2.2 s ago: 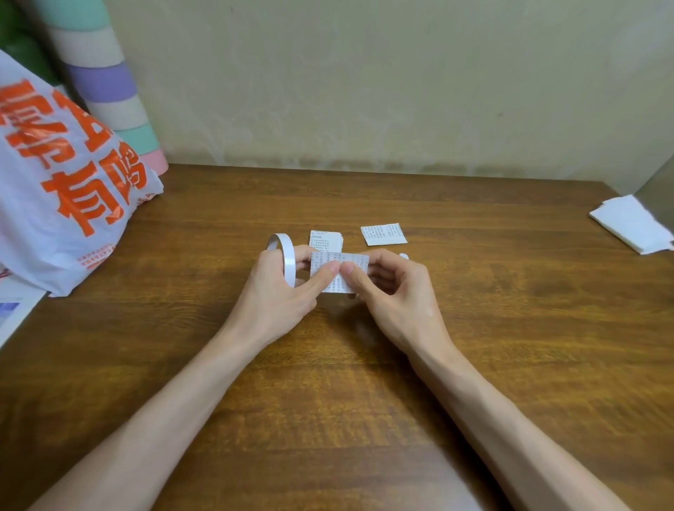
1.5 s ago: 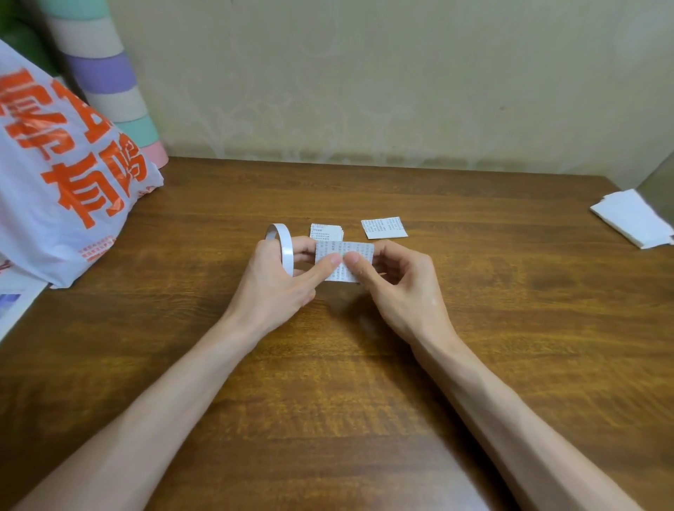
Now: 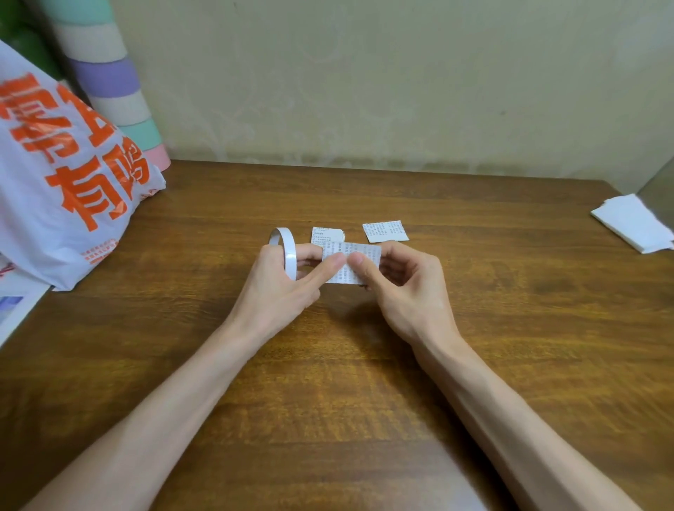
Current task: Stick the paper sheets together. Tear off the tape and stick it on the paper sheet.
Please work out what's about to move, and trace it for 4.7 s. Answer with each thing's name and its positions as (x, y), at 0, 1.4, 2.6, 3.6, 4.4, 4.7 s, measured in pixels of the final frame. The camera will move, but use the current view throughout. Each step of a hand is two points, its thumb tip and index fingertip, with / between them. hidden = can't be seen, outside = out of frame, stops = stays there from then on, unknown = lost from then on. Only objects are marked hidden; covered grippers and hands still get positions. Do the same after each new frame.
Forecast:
white tape roll: (284, 253) (284, 253) (310, 234) (328, 235) (327, 241) (315, 249)
printed paper slip: (351, 262) (347, 267) (389, 221) (383, 225) stops
left hand: (340, 254)/(334, 271) (335, 256)/(340, 266) (333, 243)/(347, 251) (335, 253)/(347, 264) (328, 248)/(336, 269) (326, 250)/(332, 268)
right hand: (354, 258)/(355, 269) (352, 262)/(348, 266) (411, 214)/(414, 216) (346, 248)/(347, 231) (345, 251)/(360, 227) (341, 258)/(339, 245)

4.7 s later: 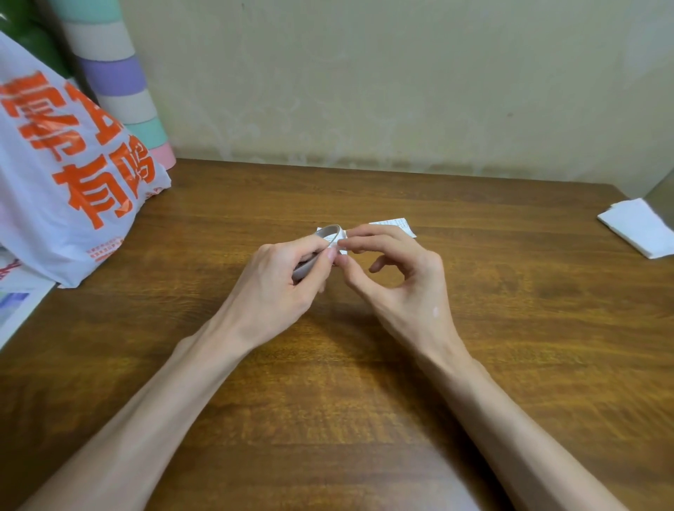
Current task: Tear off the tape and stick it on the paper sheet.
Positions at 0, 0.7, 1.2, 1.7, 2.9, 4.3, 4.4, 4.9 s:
white tape roll: (320, 250) (319, 247) (316, 257) (324, 273) (261, 230) (299, 248) stops
small piece of double-sided tape: hidden hidden hidden hidden (329, 236) (355, 243) stops
left hand: (331, 251)/(336, 269) (329, 251)/(333, 272) (335, 251)/(332, 283) (356, 267)/(362, 317) (324, 235)/(322, 238) (334, 252)/(352, 243) (336, 254)/(354, 241) (334, 256)/(357, 241)
right hand: (346, 259)/(345, 246) (339, 264)/(342, 248) (344, 255)/(348, 263) (351, 250)/(343, 251) (338, 269)/(327, 237) (359, 251)/(364, 252) (361, 248)/(361, 251) (365, 249)/(360, 252)

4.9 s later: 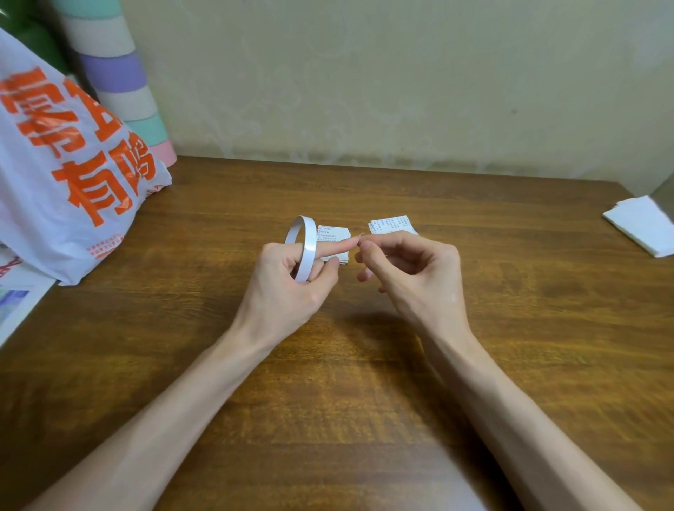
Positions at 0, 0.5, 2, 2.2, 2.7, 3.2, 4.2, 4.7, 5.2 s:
white tape roll: (302, 249) (304, 249) (284, 239) (285, 240) (283, 240) (290, 244) (302, 248) stops
small piece of double-sided tape: (360, 238) (360, 238) (347, 241) (345, 248) (342, 244) (345, 246) (356, 246) stops
left hand: (334, 254)/(358, 239) (335, 257)/(360, 237) (338, 238)/(337, 246) (336, 247)/(338, 256) (333, 245)/(335, 250) (343, 247)/(344, 249) (330, 258)/(356, 245) stops
right hand: (366, 247)/(361, 250) (365, 245)/(362, 248) (362, 251)/(355, 251) (364, 251)/(357, 251) (363, 253)/(356, 248) (352, 257)/(357, 261) (362, 258)/(360, 257) (360, 255)/(360, 257) (358, 253)/(359, 255)

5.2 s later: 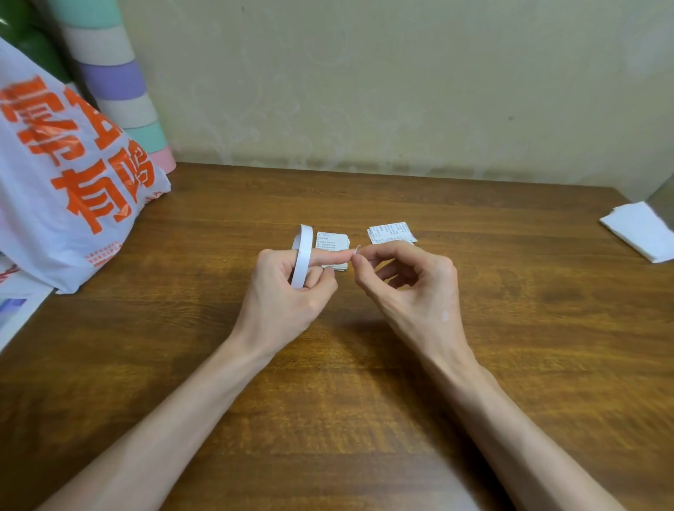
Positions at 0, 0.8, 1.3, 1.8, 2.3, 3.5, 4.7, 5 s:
white tape roll: (302, 256) (302, 255) (301, 254) (301, 256) (303, 256) (282, 248) (291, 252) (301, 257)
small piece of double-sided tape: (356, 251) (355, 252) (354, 252) (354, 251) (357, 252) (342, 252) (344, 256) (354, 255)
left hand: (326, 265)/(354, 251) (326, 264)/(353, 249) (327, 265)/(353, 252) (328, 265)/(354, 250) (328, 266)/(356, 251) (335, 250)/(337, 256) (335, 262)/(342, 257) (339, 268)/(353, 257)

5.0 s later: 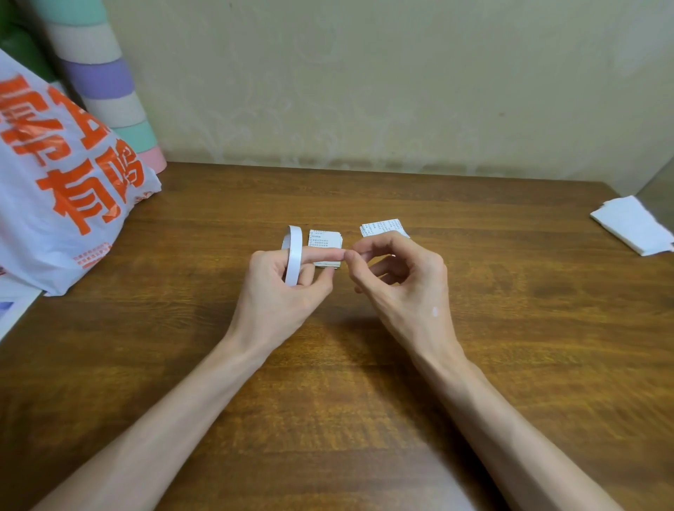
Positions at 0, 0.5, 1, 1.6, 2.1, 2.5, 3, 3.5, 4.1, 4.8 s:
small piece of double-sided tape: (345, 253) (350, 250) (355, 243) (356, 240) (357, 241) (359, 244) (341, 254) stops
left hand: (330, 265)/(344, 254) (329, 266)/(352, 248) (327, 270)/(346, 256) (325, 269)/(347, 255) (321, 269)/(339, 263) (328, 268)/(338, 269) (337, 250)/(337, 256) (331, 264)/(334, 268) (336, 259)/(337, 259) (334, 261)/(337, 264)
right hand: (351, 258)/(356, 258) (351, 257)/(359, 252) (358, 252)/(358, 252) (358, 250)/(356, 253) (358, 251)/(357, 252) (361, 256)/(358, 258) (349, 256)/(350, 261) (345, 262)/(346, 269) stops

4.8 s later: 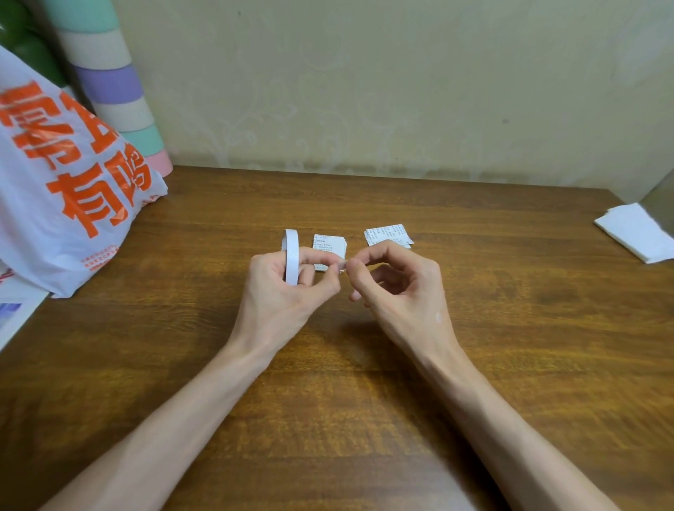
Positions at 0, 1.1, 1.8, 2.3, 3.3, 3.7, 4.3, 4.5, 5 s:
white tape roll: (291, 257) (303, 263) (306, 264) (303, 264) (304, 264) (299, 260) (298, 264) (294, 260) (292, 260)
small piece of double-sided tape: (343, 263) (356, 253) (361, 245) (362, 246) (362, 252) (353, 254) (353, 250) (349, 243) (347, 243)
white tape backing scrap: hidden hidden hidden hidden hidden (358, 254) (361, 251) (367, 251) (409, 264)
left hand: (339, 266)/(343, 269) (331, 274)/(354, 254) (330, 277)/(348, 273) (334, 274)/(366, 273) (332, 276)/(350, 275) (346, 266)/(355, 256) (342, 273)/(354, 250) (336, 268)/(348, 243) (335, 268)/(345, 243)
right hand: (350, 266)/(353, 273) (361, 265)/(360, 266) (364, 255)/(360, 259) (365, 257)/(361, 261) (365, 262)/(365, 264) (362, 264)/(363, 269) (370, 256)/(371, 259) (377, 253)/(375, 258) (426, 255)/(411, 248)

